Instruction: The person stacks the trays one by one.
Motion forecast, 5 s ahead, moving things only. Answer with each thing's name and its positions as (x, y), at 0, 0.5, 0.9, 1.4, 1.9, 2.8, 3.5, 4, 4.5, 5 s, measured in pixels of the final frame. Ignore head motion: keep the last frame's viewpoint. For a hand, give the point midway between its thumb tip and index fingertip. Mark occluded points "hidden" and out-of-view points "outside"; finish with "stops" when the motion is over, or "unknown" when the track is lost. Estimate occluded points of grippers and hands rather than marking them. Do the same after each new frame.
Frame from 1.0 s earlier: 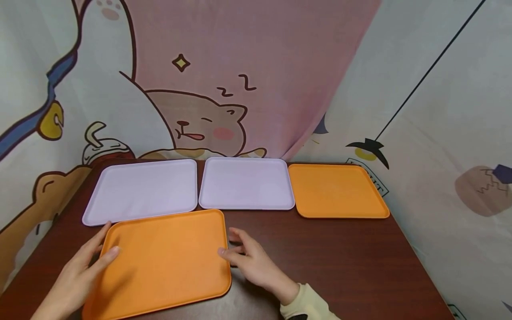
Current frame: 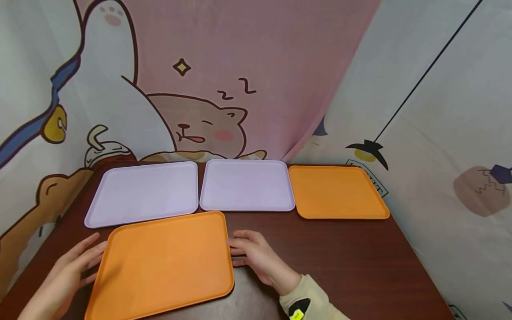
orange tray: (164, 263) (172, 262) (177, 260) (187, 257) (201, 255) (227, 252) (239, 248) (245, 251) (246, 254) (247, 258)
left hand: (105, 237) (117, 249) (119, 252) (126, 249) (141, 245) (171, 233) (184, 228) (190, 231) (194, 236) (197, 241)
right hand: (235, 238) (240, 239) (246, 238) (259, 238) (270, 239) (293, 240) (306, 241) (311, 244) (310, 248) (310, 252)

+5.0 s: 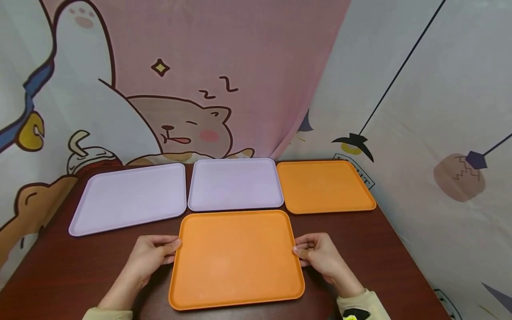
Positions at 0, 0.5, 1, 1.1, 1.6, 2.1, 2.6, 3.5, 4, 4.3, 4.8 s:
left hand: (185, 242) (186, 244) (186, 244) (186, 244) (186, 245) (187, 245) (182, 241) (185, 201) (193, 184) (196, 181) (197, 180)
right hand: (298, 247) (297, 249) (297, 250) (297, 250) (297, 250) (297, 250) (299, 246) (298, 206) (291, 184) (288, 181) (285, 180)

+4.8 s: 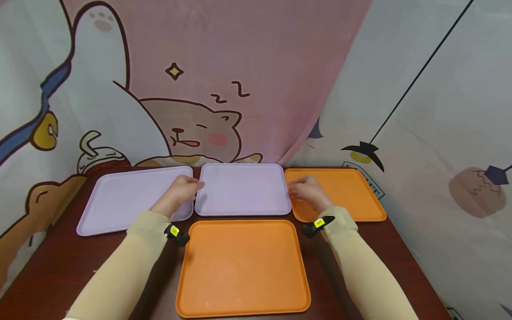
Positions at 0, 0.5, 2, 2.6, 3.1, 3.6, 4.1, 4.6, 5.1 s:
left hand: (206, 183) (205, 182) (197, 189) (199, 184) (196, 184) (193, 182) (193, 180) (194, 182) (196, 184)

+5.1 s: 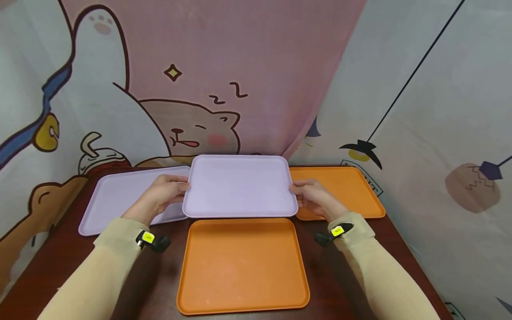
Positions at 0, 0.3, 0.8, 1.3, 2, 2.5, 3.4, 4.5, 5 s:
lavender tray: (240, 185) (243, 188) (246, 197) (245, 207) (244, 222) (245, 228) (242, 243) (242, 256) (242, 258)
left hand: (195, 183) (197, 186) (198, 195) (196, 205) (193, 221) (194, 228) (191, 243) (191, 257) (190, 259)
right hand: (293, 187) (296, 191) (301, 199) (302, 209) (304, 223) (306, 229) (301, 243) (302, 257) (303, 259)

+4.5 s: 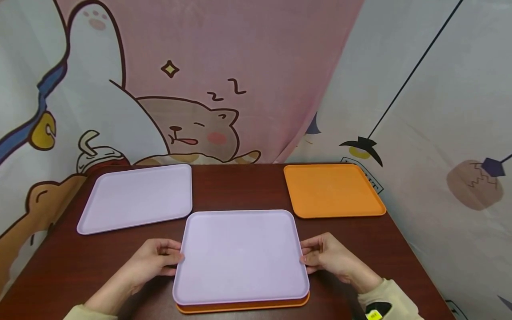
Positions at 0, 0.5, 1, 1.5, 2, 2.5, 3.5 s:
left hand: (190, 255) (189, 258) (189, 260) (190, 260) (188, 258) (185, 253) (118, 212)
right hand: (302, 255) (303, 257) (305, 259) (306, 260) (307, 259) (307, 251) (299, 229)

